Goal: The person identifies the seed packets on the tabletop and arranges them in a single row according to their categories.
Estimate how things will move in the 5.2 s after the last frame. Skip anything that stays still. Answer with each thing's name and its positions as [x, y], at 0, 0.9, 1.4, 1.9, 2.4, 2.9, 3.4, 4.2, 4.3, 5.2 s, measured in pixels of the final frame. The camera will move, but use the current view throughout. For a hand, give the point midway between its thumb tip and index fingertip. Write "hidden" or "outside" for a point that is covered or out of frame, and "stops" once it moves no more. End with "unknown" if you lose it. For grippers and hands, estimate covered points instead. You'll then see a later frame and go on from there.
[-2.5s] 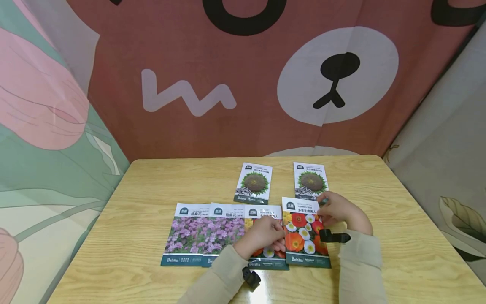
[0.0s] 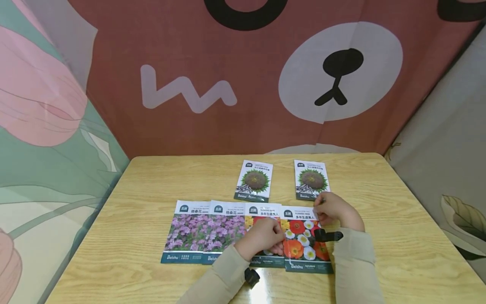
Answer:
sunflower seed packet: [254, 181] [254, 181] [254, 181] [254, 181] [254, 180] [255, 180] [256, 179] [256, 182] [257, 181] [264, 178]
left hand: [287, 239] [266, 207] [247, 190] [241, 188] [240, 188] [239, 188] [239, 188] [239, 189] [241, 189] [247, 188]
right hand: [318, 209] [305, 195] [298, 187] [280, 187] [272, 188] [272, 188] [274, 188] [277, 190] [277, 190] [284, 185]

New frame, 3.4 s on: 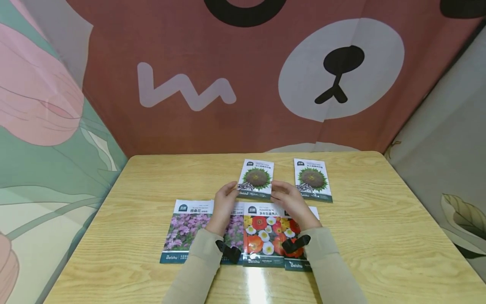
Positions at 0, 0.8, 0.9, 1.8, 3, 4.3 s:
sunflower seed packet: [256, 178] [256, 181] [257, 180] [264, 177] [296, 197] [326, 217]
left hand: [239, 187] [239, 188] [241, 188] [247, 187] [277, 204] [310, 227]
right hand: [274, 187] [277, 189] [277, 189] [285, 185] [318, 179] [341, 192]

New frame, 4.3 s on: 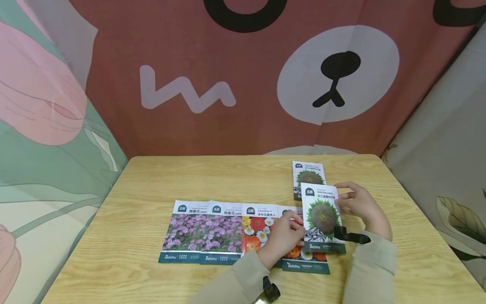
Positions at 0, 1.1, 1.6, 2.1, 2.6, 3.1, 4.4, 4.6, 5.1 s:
sunflower seed packet: [323, 218] [334, 236] stops
left hand: [307, 228] [320, 243] [320, 244] [320, 242] [320, 241] [321, 242] [297, 189] [295, 187] [292, 185]
right hand: [338, 193] [347, 209] [347, 210] [349, 210] [347, 209] [347, 208] [337, 187] [334, 186] [329, 185]

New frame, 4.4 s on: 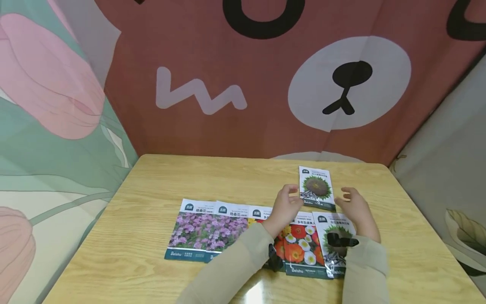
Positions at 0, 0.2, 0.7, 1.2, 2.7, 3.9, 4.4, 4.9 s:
sunflower seed packet: [317, 187] [317, 187] [317, 188] [315, 187] [310, 183] [327, 198] [335, 209] [345, 216]
left hand: [303, 194] [302, 191] [299, 189] [300, 191] [295, 191] [311, 211] [318, 222] [328, 232]
right hand: [343, 194] [340, 193] [336, 191] [334, 190] [328, 185] [344, 186] [350, 189] [360, 195]

